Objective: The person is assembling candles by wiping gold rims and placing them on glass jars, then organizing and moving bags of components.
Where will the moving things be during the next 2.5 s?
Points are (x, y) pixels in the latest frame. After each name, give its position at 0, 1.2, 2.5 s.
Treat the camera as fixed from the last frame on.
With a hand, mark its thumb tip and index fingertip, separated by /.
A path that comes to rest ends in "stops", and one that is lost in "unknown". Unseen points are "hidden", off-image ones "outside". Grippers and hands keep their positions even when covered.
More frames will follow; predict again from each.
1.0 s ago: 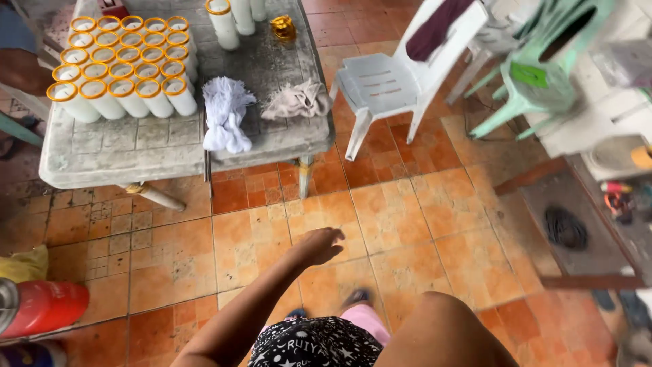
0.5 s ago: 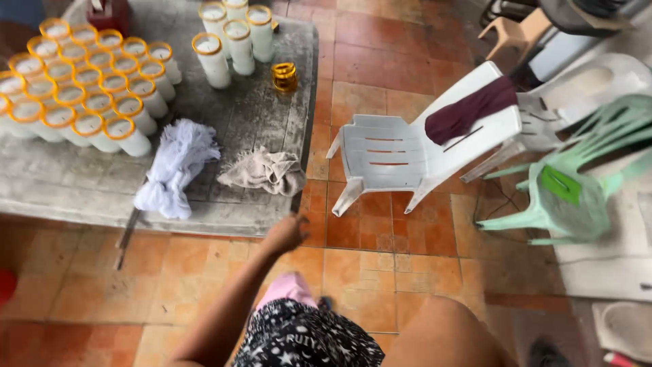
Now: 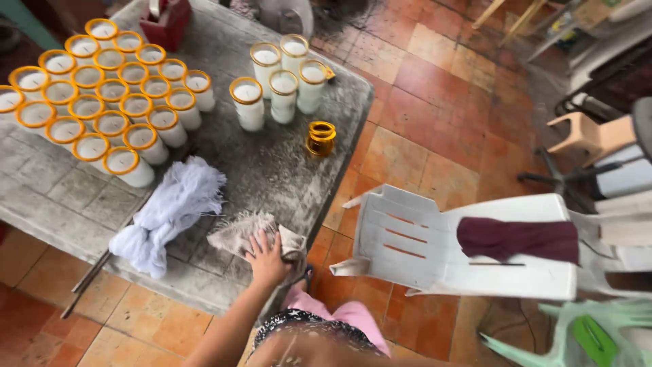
stack of gold rims: (321, 139) (329, 130) outside
left hand: (292, 267)/(277, 234) (323, 159)/(301, 138) outside
right hand: outside (337, 148)/(330, 135) outside

